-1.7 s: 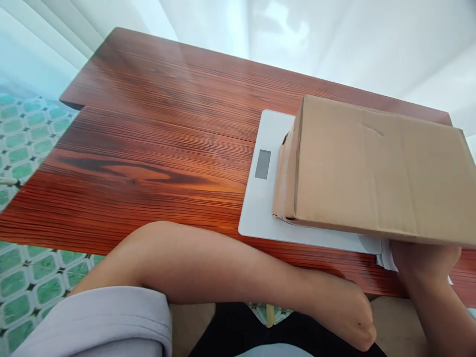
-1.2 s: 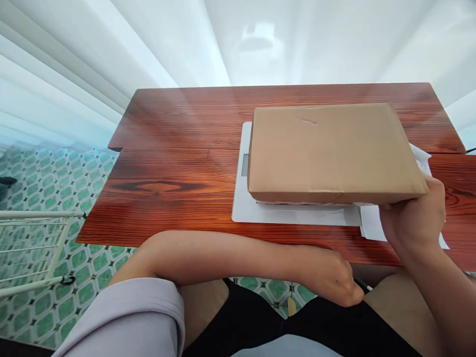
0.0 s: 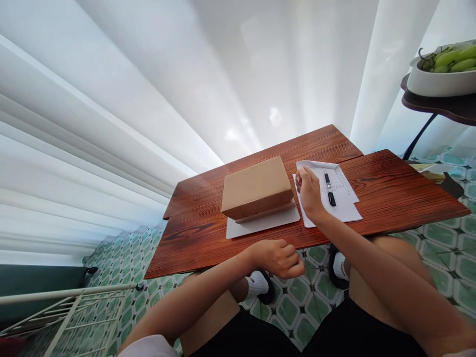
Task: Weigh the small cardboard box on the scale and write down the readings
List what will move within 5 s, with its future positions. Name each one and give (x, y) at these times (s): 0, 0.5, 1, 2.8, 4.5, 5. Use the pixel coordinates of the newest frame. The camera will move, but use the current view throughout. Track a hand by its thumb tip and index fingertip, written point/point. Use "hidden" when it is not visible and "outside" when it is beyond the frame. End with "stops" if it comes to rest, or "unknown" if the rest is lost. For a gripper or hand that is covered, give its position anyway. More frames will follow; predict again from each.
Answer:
small brown cardboard box: (257, 189) (257, 189) (257, 189) (243, 189) (186, 217) (189, 218)
left hand: (301, 263)/(294, 262) (221, 234)/(223, 234) (207, 214)/(200, 203) (206, 207)/(214, 197) (154, 234)/(158, 223) (163, 235)/(159, 225)
right hand: (299, 170)/(304, 183) (301, 166)/(305, 181) (297, 170)/(295, 171) (265, 190)/(270, 172) (199, 206)/(206, 194) (202, 209)/(211, 194)

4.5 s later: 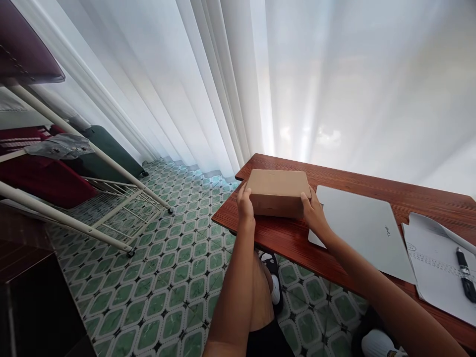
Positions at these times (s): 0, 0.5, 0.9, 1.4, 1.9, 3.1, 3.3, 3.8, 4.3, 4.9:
black pen: (466, 275) (466, 275) (466, 275) (466, 275) (466, 275) (466, 275) (466, 275) outside outside outside
left hand: (249, 189)/(250, 181) (252, 194)/(247, 182) (250, 195)/(245, 174) (315, 219)/(331, 209) (361, 285)/(378, 288) outside outside outside outside outside
right hand: (303, 192)/(303, 183) (303, 196)/(306, 186) (303, 197)/(307, 187) (355, 205)/(340, 209) (380, 249)/(389, 263) (461, 255)/(464, 259) (448, 257)/(453, 259) (466, 262)/(454, 250) outside outside

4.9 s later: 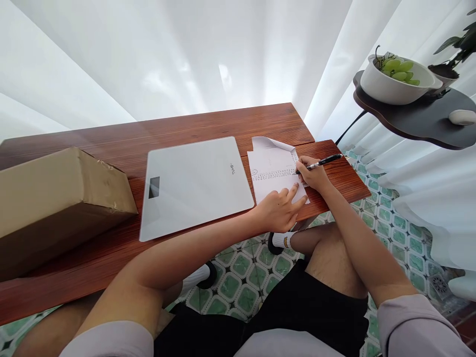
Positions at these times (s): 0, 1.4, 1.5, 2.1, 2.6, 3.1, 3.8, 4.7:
black pen: (321, 163) (317, 161) (317, 161) (318, 161) (318, 161) (325, 164) (279, 158) (265, 158)
left hand: (297, 213)/(304, 197) (298, 214)/(305, 197) (298, 214)/(305, 198) (297, 213)/(305, 198) (297, 214)/(305, 198) (299, 213)/(305, 196) (301, 213)/(306, 196) (298, 213)/(294, 209)
right hand: (294, 163)/(300, 172) (291, 164)/(302, 170) (292, 164)/(302, 171) (293, 164)/(302, 171) (296, 164)/(303, 171) (299, 154)/(305, 163) (291, 160)/(289, 155) (275, 140)/(275, 156)

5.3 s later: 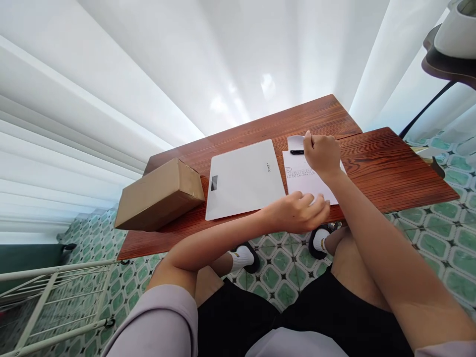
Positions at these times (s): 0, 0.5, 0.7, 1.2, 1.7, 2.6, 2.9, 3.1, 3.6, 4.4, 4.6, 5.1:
left hand: (316, 214)/(323, 205) (172, 193)/(180, 171) (126, 205)/(145, 186) (104, 223)/(110, 205) (103, 226)/(89, 219) (120, 220)/(110, 212) (122, 217)/(116, 209) (125, 216)/(119, 210) (127, 218)/(126, 209) (127, 219)/(124, 210) (126, 220)/(121, 210) (122, 220)/(117, 210)
right hand: (307, 133)/(309, 154) (300, 138)/(309, 158) (297, 143)/(305, 160) (295, 147)/(305, 164) (288, 157)/(297, 171) (178, 172)/(184, 159) (173, 179)/(185, 166) (176, 182)/(184, 166) (175, 183)/(182, 175) (174, 184)/(178, 178) (173, 184)/(176, 177) (172, 182)/(173, 174)

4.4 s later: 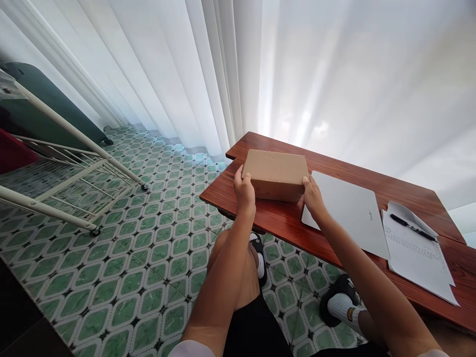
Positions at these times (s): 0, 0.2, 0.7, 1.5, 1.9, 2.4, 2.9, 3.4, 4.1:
small brown cardboard box: (275, 175) (275, 174) (278, 171) (304, 164) (328, 166) (352, 173) (373, 187) (372, 196) (366, 201)
left hand: (247, 174)/(244, 164) (247, 174)/(245, 164) (248, 173)/(244, 162) (272, 169)/(270, 155) (290, 173)/(294, 156) (310, 177)/(317, 161) (329, 186)/(340, 172) (325, 190)/(337, 179) (322, 192)/(333, 182)
right hand: (305, 176)/(298, 171) (305, 176)/(298, 170) (309, 175)/(301, 167) (341, 175)/(335, 163) (371, 183)/(362, 168) (396, 202)/(392, 182) (422, 215)/(410, 197) (427, 221)/(410, 204) (418, 222)/(402, 206)

